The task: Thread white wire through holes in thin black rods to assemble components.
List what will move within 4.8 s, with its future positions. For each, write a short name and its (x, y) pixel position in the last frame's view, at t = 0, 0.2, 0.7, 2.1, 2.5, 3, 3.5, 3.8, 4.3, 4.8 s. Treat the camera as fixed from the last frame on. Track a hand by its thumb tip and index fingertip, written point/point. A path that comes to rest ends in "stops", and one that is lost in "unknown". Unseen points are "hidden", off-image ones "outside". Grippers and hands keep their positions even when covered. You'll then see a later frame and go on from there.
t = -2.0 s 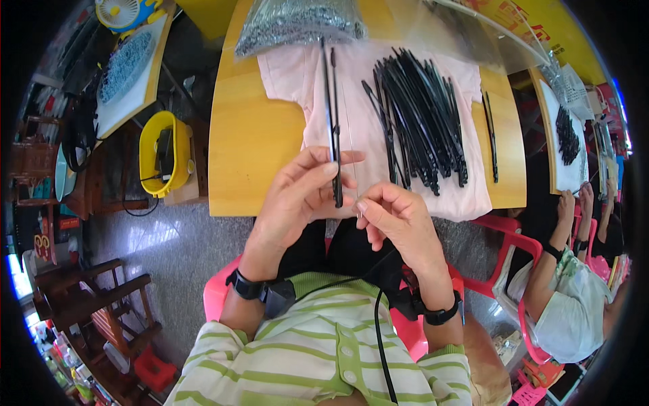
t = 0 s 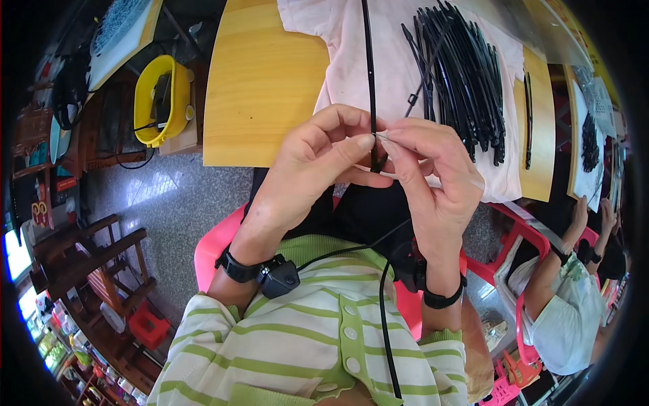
hinged black rod assembly: (371, 81) (364, 78) (345, 75) (291, 63) (284, 58) (287, 56) (284, 58) (279, 56) (290, 62) (341, 70)
thin white wire: (408, 149) (467, 190) (448, 208) (403, 201) (388, 193) (386, 192) (379, 213) (388, 208) (400, 148) (437, 83)
left hand: (369, 144)/(377, 124) (355, 125)/(374, 116) (351, 129)/(370, 128) (312, 104)/(332, 98) (308, 104)/(326, 98) (313, 106)/(328, 102) (315, 106)/(330, 106) (315, 109)/(328, 106) (313, 105)/(330, 106) (342, 118)/(356, 116)
right hand: (390, 151)/(395, 138) (390, 155)/(397, 140) (390, 158)/(396, 141) (366, 154)/(372, 138) (359, 150)/(365, 136) (358, 153)/(366, 137) (358, 156)/(361, 140) (357, 159)/(365, 137) (376, 145)/(379, 138) (396, 111)/(388, 114)

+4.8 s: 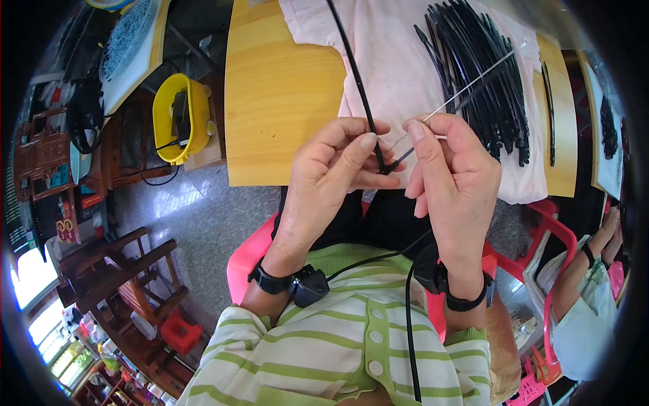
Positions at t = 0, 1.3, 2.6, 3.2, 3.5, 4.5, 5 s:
hinged black rod assembly: (359, 84) (409, 91) (435, 111) (435, 123) (436, 122) (427, 129) (423, 136)
thin white wire: (458, 93) (467, 128) (460, 127) (462, 127) (462, 126) (447, 134) (443, 143)
left hand: (364, 135)/(378, 130) (396, 166)/(397, 162) (416, 150)/(410, 149) (419, 157)/(414, 151) (417, 153)/(413, 150) (415, 150)/(415, 151) (408, 164)/(406, 161)
right hand: (419, 127)/(410, 128) (471, 138)/(451, 129) (458, 135)/(442, 129) (449, 144)/(442, 139) (437, 146)/(435, 148) (458, 133)/(452, 143) (489, 121)/(476, 130)

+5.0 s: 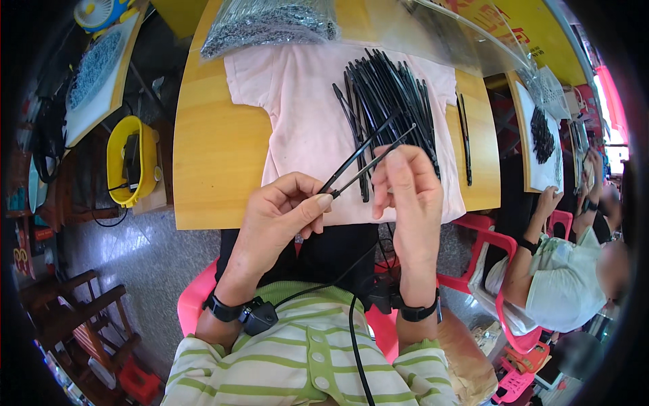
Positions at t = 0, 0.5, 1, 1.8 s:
hinged black rod assembly: (337, 176) (350, 184) (350, 195) (330, 116)
thin white wire: (355, 179) (357, 180) (356, 185) (340, 112)
left hand: (325, 200)/(324, 198) (327, 187)/(348, 190) (340, 201)/(352, 204) (347, 157)/(351, 151)
right hand: (391, 155)/(382, 164) (409, 148)/(388, 151) (361, 176)/(354, 180) (359, 181)/(372, 179)

